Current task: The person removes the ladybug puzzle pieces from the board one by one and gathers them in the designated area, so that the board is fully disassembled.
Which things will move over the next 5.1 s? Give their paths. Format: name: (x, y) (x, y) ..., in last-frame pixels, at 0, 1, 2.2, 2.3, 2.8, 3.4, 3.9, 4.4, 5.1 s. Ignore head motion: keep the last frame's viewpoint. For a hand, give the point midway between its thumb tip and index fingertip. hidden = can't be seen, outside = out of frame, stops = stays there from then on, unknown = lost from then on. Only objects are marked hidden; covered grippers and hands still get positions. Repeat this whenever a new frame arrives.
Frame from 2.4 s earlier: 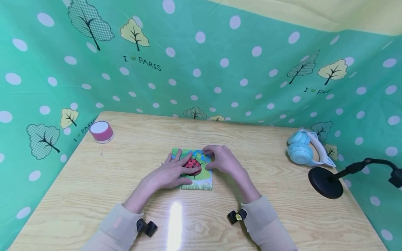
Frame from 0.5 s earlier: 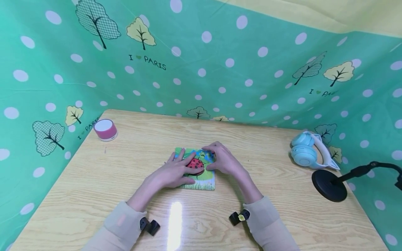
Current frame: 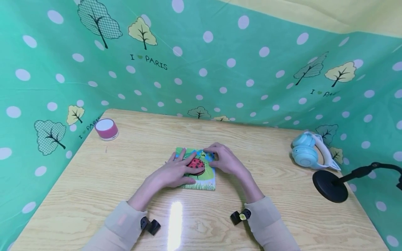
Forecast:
blue sky corner puzzle piece: (207, 156) (207, 156) (242, 155) (247, 155) (265, 155) (271, 154) stops
right hand: (204, 158) (205, 157) (242, 154) (247, 155) (265, 153) (270, 153) (270, 153) (268, 144) (244, 136)

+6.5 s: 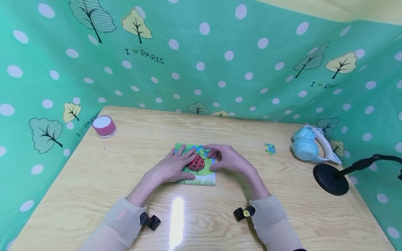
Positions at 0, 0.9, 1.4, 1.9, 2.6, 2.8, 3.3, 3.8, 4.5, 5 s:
red and green ladybug puzzle piece: (205, 164) (205, 163) (205, 163) (205, 162) (205, 163) (205, 163) (206, 161) (223, 159) (253, 160) (269, 162)
right hand: (204, 159) (202, 164) (202, 165) (202, 165) (202, 165) (202, 165) (205, 162) (221, 161) (252, 160) (269, 162)

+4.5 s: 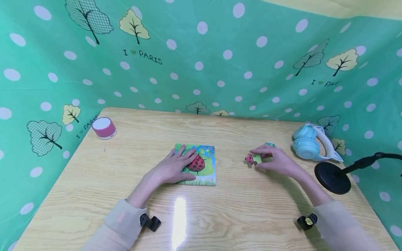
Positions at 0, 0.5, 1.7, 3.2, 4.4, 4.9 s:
red and green ladybug puzzle piece: (253, 160) (270, 161) (273, 162) hidden (272, 162) (272, 162)
right hand: (252, 159) (270, 162) (273, 163) (240, 133) (202, 166) (202, 170)

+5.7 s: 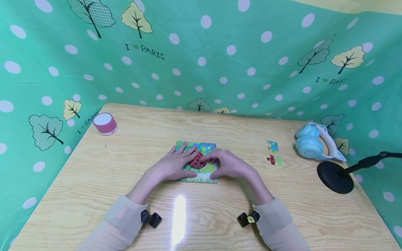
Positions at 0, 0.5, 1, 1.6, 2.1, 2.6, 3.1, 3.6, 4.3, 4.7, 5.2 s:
green and white grass corner puzzle piece: (207, 173) (207, 172) (208, 172) (208, 171) (208, 171) (208, 171) (208, 171) (208, 171) (209, 171) (213, 169) (235, 166)
right hand: (202, 171) (202, 173) (202, 175) (203, 175) (202, 176) (202, 176) (202, 176) (203, 176) (205, 173) (210, 171) (233, 166)

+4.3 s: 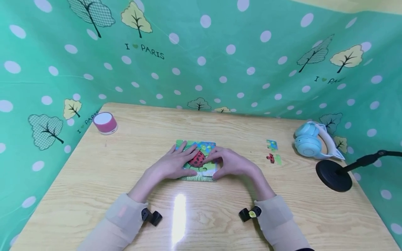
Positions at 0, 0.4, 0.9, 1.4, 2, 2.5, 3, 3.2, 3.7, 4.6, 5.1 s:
green and white grass corner puzzle piece: (209, 169) (213, 168) (234, 165) (259, 165) (280, 170) (281, 175) stops
right hand: (204, 172) (210, 170) (232, 165) (258, 166) (278, 170) (279, 176) (278, 175) (277, 172) (264, 145) (224, 123) (206, 134)

